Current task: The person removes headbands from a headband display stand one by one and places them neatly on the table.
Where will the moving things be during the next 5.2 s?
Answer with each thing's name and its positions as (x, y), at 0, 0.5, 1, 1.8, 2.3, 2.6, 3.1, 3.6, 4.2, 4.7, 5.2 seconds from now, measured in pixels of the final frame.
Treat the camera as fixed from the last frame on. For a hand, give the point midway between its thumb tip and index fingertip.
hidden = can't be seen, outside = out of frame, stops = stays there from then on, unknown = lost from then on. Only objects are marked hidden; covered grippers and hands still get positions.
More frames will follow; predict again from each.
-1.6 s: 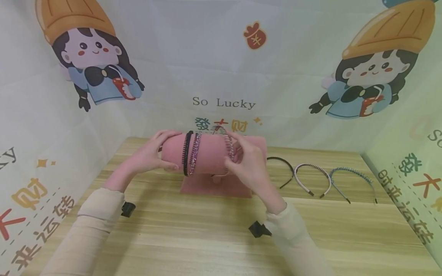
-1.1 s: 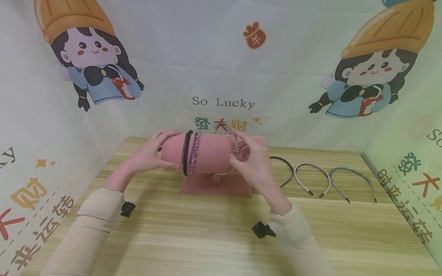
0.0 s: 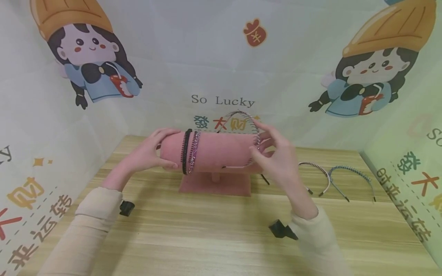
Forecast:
silver beaded headband: (256, 127) (265, 123) (278, 121) (280, 127) (280, 149) (278, 159) (279, 174) (278, 181) (278, 187) stops
right hand: (245, 135) (256, 133) (271, 132) (287, 140) (285, 152) (282, 161) (280, 173) (279, 182) (277, 187) stops

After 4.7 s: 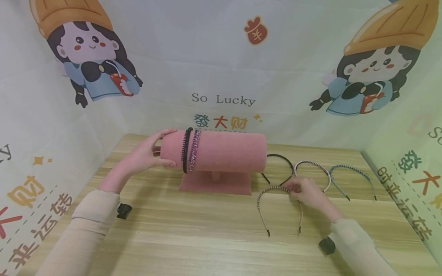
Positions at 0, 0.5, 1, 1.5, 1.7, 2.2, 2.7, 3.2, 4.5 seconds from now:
right hand: (277, 186) (276, 186) (277, 184) (277, 184) (279, 182) (286, 179) (287, 167) (279, 146) (223, 115)

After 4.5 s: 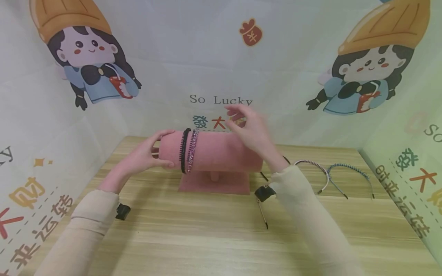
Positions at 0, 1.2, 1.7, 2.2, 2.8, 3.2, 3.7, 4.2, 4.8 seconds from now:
purple glitter headband: (193, 149) (193, 149) (193, 145) (198, 145) (202, 143) (202, 142) (213, 142) (221, 139) (231, 136)
right hand: (220, 116) (192, 128) (187, 136) (189, 143) (196, 139) (194, 138) (207, 137) (213, 137) (221, 135)

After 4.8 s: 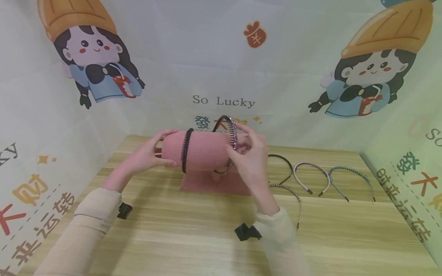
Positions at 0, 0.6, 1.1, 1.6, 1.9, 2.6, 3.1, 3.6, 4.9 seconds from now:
purple glitter headband: (234, 136) (243, 134) (249, 131) (251, 130) (252, 129) (251, 137) (260, 142) (290, 153) (325, 195)
right hand: (224, 136) (232, 134) (237, 132) (240, 132) (242, 134) (249, 141) (259, 145) (285, 152) (313, 191)

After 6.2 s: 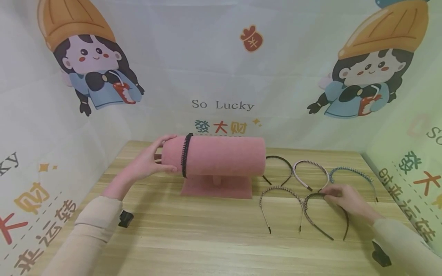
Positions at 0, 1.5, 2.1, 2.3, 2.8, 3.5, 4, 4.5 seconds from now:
right hand: (309, 191) (311, 192) (310, 193) (309, 191) (310, 183) (306, 156) (296, 127) (273, 114)

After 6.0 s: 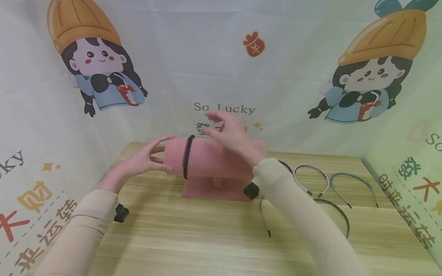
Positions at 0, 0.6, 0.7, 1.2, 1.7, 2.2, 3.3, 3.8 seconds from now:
black toothed headband: (186, 155) (186, 155) (186, 155) (187, 152) (194, 150) (196, 147) (221, 146) (233, 146)
right hand: (200, 122) (187, 134) (185, 136) (182, 144) (186, 146) (191, 142) (215, 150) (225, 149)

